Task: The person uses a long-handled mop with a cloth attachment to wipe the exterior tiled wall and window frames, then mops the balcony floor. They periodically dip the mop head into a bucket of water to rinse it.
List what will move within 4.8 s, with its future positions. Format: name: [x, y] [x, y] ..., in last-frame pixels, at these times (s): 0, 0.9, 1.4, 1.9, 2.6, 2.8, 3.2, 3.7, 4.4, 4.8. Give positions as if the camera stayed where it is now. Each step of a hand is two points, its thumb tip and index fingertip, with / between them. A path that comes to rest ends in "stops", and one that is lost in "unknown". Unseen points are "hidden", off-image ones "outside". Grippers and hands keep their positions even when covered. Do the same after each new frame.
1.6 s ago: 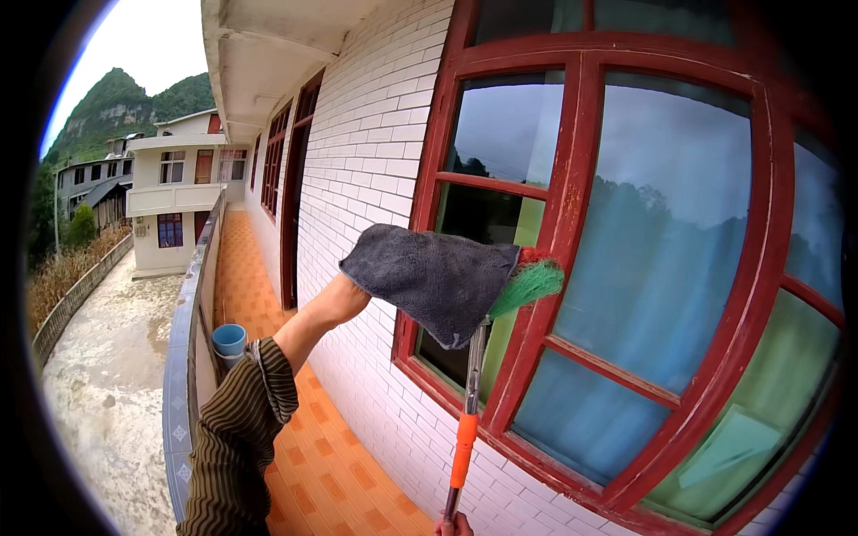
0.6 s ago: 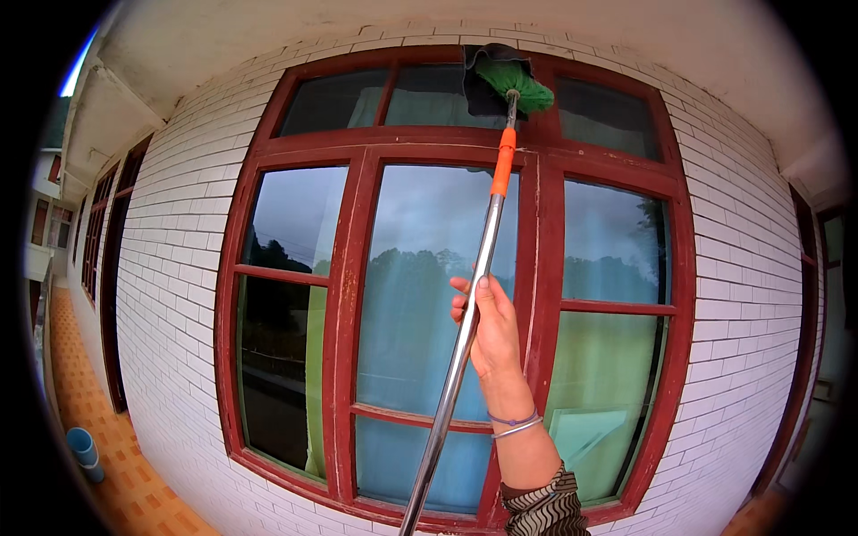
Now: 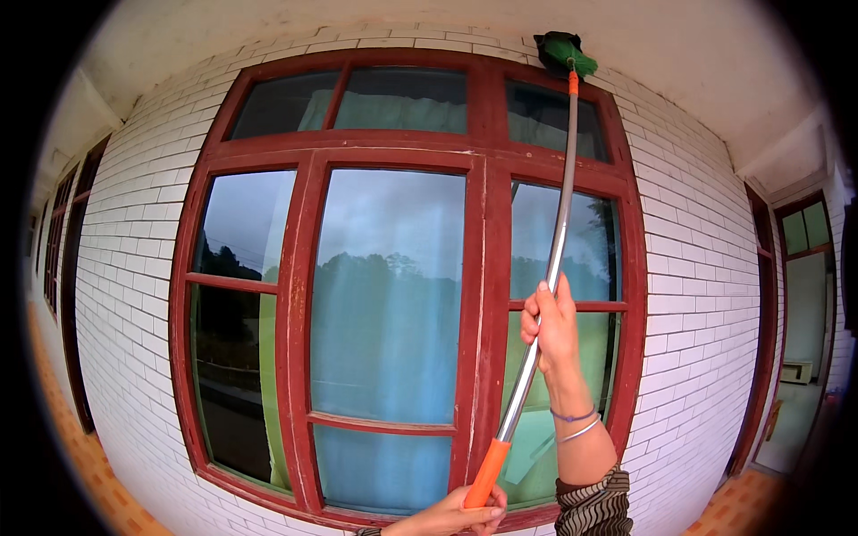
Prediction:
long-handled broom with green bristles and orange grips: [555, 261] [431, 189] [244, 209] [178, 238] [277, 249] [316, 255] [259, 245] [188, 240] [122, 227] [100, 238]
dark gray cloth: [554, 47] [436, 15] [236, 43] [170, 80] [246, 50] [292, 36] [257, 47] [185, 84] [115, 120] [93, 138]
left hand: [501, 509]/[512, 494] [354, 391]/[369, 395] [213, 417]/[229, 417] [166, 410]/[178, 386] [256, 489]/[267, 452] [270, 482]/[283, 446] [203, 423]/[223, 398] [148, 381]/[165, 366] [101, 339]/[113, 329] [82, 343]/[92, 335]
right hand: [541, 283]/[539, 279] [436, 196]/[442, 197] [253, 226]/[272, 214] [177, 249]/[194, 233] [267, 289]/[293, 270] [310, 284]/[334, 272] [268, 259]/[281, 255] [189, 255]/[206, 243] [124, 239]/[135, 230] [98, 254]/[109, 243]

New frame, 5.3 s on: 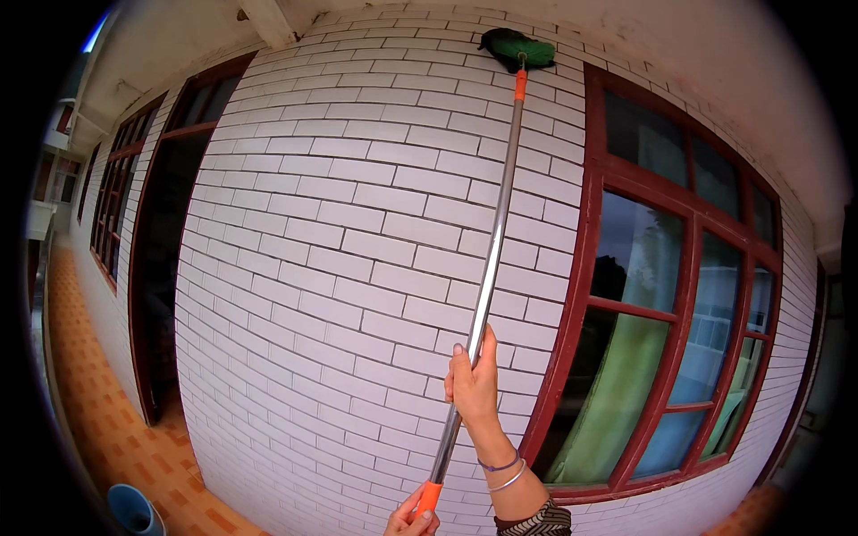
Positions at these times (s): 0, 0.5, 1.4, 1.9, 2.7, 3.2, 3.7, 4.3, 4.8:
long-handled broom with green bristles and orange grips: [489, 281] [511, 363] [508, 273] [501, 370] [532, 353] [535, 352] [484, 307] [481, 296] [422, 290]
dark gray cloth: [504, 44] [536, 148] [548, 74] [538, 156] [569, 128] [579, 128] [539, 76] [516, 86] [466, 66]
left hand: [429, 511]/[426, 483] outside [420, 471]/[425, 484] outside outside outside outside [409, 524]/outside [378, 514]/[371, 526]
right hand: [455, 351]/[475, 325] [439, 509]/[460, 486] [491, 289]/[505, 276] [419, 494]/[442, 474] [485, 431]/[498, 410] [490, 433]/[502, 410] [455, 398]/[474, 370] [462, 329]/[473, 309] [398, 325]/[415, 306]

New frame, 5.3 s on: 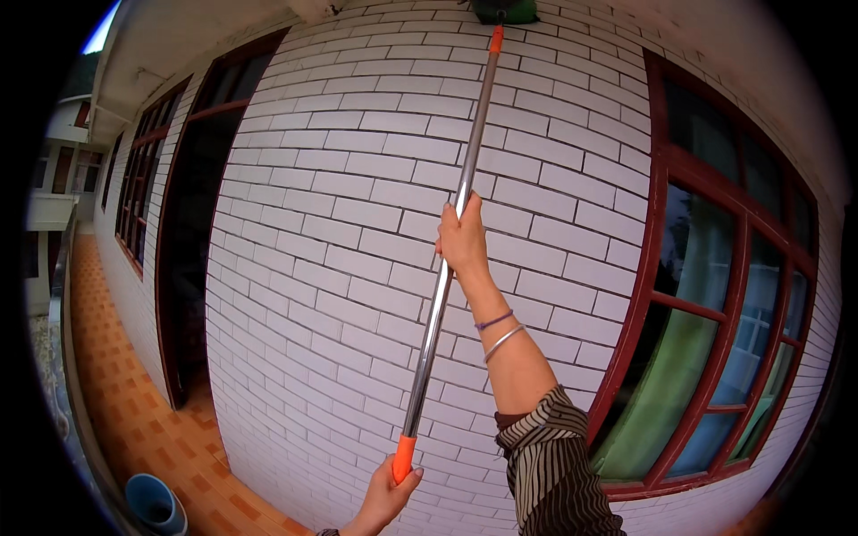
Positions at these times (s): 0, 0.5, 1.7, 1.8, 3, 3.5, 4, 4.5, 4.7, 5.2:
long-handled broom with green bristles and orange grips: [456, 221] [422, 273] [423, 160] [418, 158] [325, 124] [295, 139] [336, 118] [357, 128] [334, 135] [300, 124]
dark gray cloth: [496, 9] [449, 24] outside outside outside [291, 19] outside outside outside [304, 5]
left hand: [420, 469]/[411, 472] [390, 523]/[388, 527] [400, 418]/[397, 421] [396, 419]/[393, 422] [284, 283]/[280, 301] [281, 291]/[276, 307] [323, 297]/[309, 313] [286, 331]/[285, 355] [266, 328]/[273, 355] [262, 269]/[275, 287]
right hand: [447, 206]/[462, 195] [402, 294]/[415, 273] [425, 155]/[432, 147] [417, 154]/[424, 146] [339, 123]/[361, 111] [301, 140]/[320, 125] [348, 116]/[365, 104] [366, 132]/[389, 122] [343, 139]/[364, 126] [306, 121]/[322, 110]

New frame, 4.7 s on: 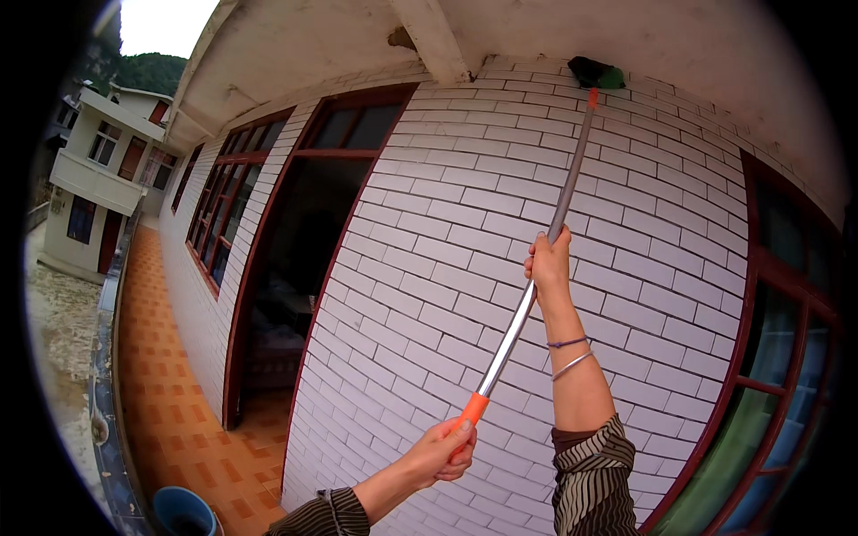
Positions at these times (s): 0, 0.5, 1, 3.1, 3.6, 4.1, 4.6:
long-handled broom with green bristles and orange grips: [552, 239] [487, 207] [440, 249] [385, 420] [384, 442] [371, 426] [430, 326]
dark gray cloth: [586, 70] [511, 81] [470, 95] hidden hidden hidden [456, 158]
left hand: [468, 418]/[469, 443] [441, 352]/[451, 371] [402, 394]/[405, 410] outside outside outside [287, 501]/[292, 506]
right hand: [541, 236]/[553, 224] [477, 199]/[490, 190] [432, 251]/[449, 237] [374, 386]/[370, 383] unknown

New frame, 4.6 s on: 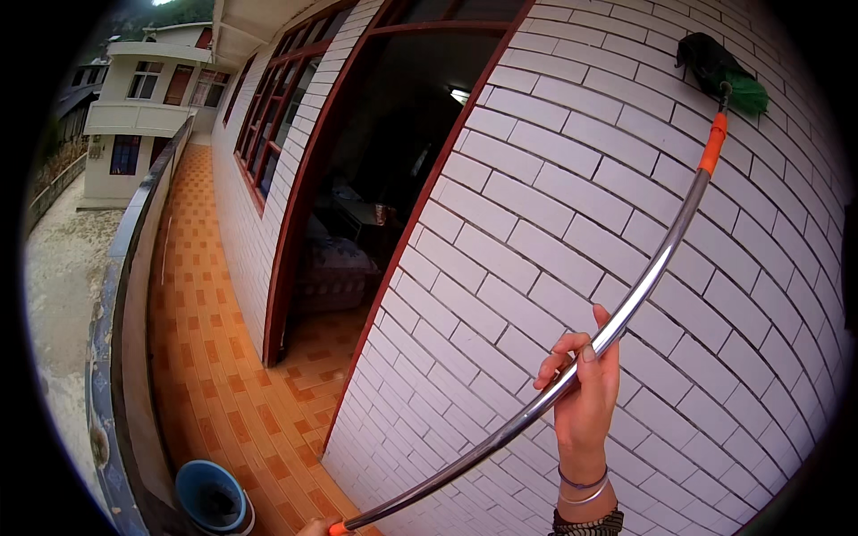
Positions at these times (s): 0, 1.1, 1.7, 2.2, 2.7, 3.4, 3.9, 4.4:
long-handled broom with green bristles and orange grips: [617, 326] [515, 185] [456, 172] [551, 282] [454, 192] [452, 214] [450, 125] [414, 176]
dark gray cloth: [708, 60] outside outside [633, 27] [518, 1] [513, 5] outside outside
left hand: [342, 525]/[347, 531] [314, 449]/[306, 449] [286, 430]/[284, 432] [302, 447]/[298, 450] [287, 446]/[286, 448] [297, 449]/[299, 454] [316, 370]/[303, 383] [284, 418]/[278, 426]
right hand: [590, 345]/[601, 307] [519, 143]/[521, 144] [450, 134]/[453, 133] [535, 242]/[538, 235] [437, 153]/[444, 153] [444, 173]/[452, 169] [465, 87]/[465, 91] [394, 155]/[403, 156]

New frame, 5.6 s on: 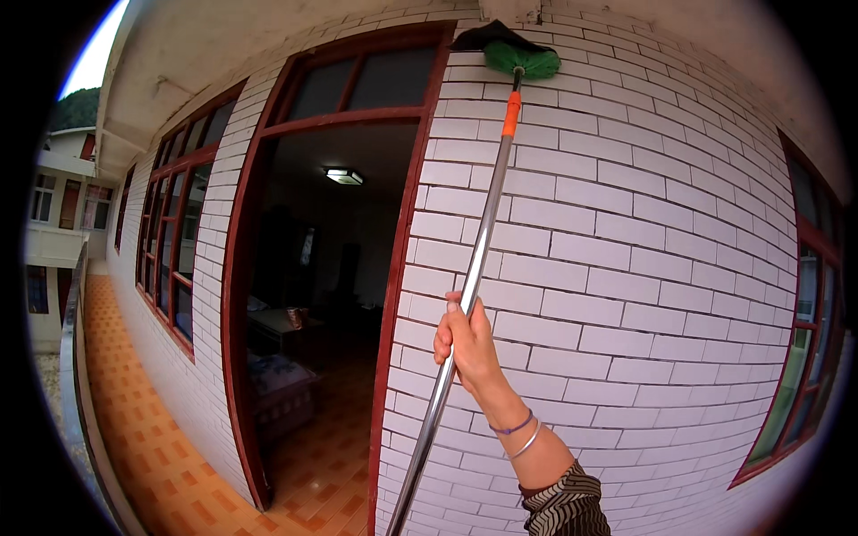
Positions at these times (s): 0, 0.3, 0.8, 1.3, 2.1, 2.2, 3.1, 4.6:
long-handled broom with green bristles and orange grips: [465, 306] [492, 278] [467, 333] [530, 273] [578, 243] [569, 218] [583, 395] outside
dark gray cloth: [492, 38] [530, 53] [500, 48] [564, 48] [573, 44] [568, 58] [537, 488] outside
left hand: outside outside outside outside [504, 510]/[500, 512] [502, 487]/[500, 486] outside/[492, 486] [391, 453]/[390, 453]
right hand: [451, 304]/[445, 300] [481, 269]/[475, 271] [444, 371]/[442, 366] [523, 259]/[513, 265] [573, 214]/[575, 207] [565, 176]/[569, 172] [557, 451]/[572, 429] outside

